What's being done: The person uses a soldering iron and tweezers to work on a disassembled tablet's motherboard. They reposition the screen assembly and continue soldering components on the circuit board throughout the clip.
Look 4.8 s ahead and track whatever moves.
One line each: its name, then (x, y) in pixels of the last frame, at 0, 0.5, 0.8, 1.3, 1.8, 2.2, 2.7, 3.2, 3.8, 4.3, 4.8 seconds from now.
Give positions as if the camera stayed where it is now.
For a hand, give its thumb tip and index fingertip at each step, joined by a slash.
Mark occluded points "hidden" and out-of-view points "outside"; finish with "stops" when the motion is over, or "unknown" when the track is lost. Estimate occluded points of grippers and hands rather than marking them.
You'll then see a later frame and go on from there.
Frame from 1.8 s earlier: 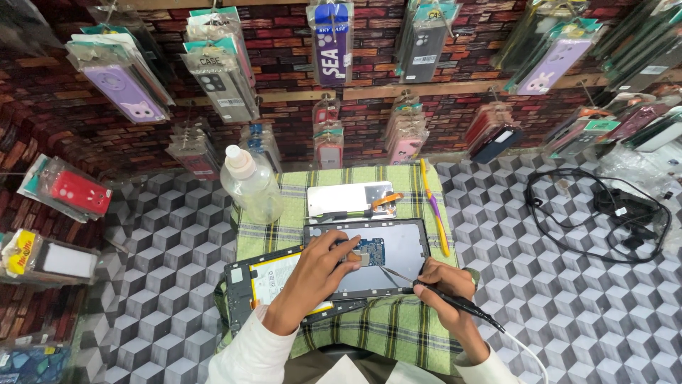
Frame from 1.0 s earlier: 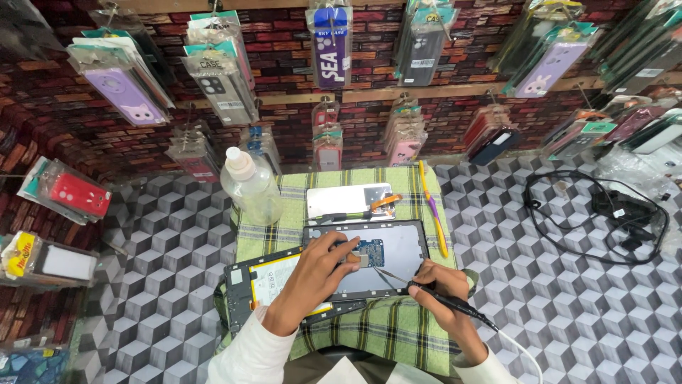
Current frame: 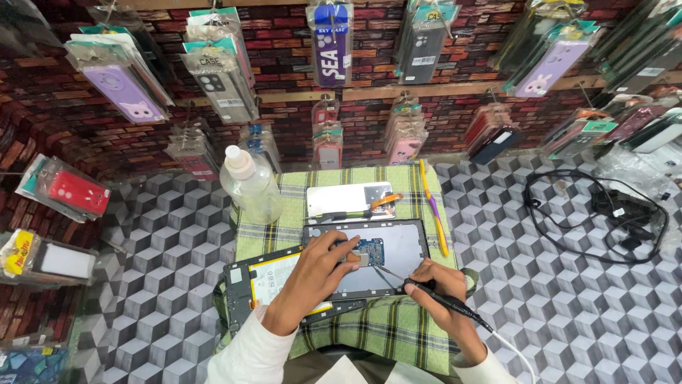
right hand: (410, 286)/(416, 286) (406, 284)/(414, 283) (403, 281)/(412, 280) (399, 280)/(406, 272) (400, 278)/(407, 272) (400, 279)/(408, 274) (399, 279)/(406, 273) (400, 280)/(407, 276) stops

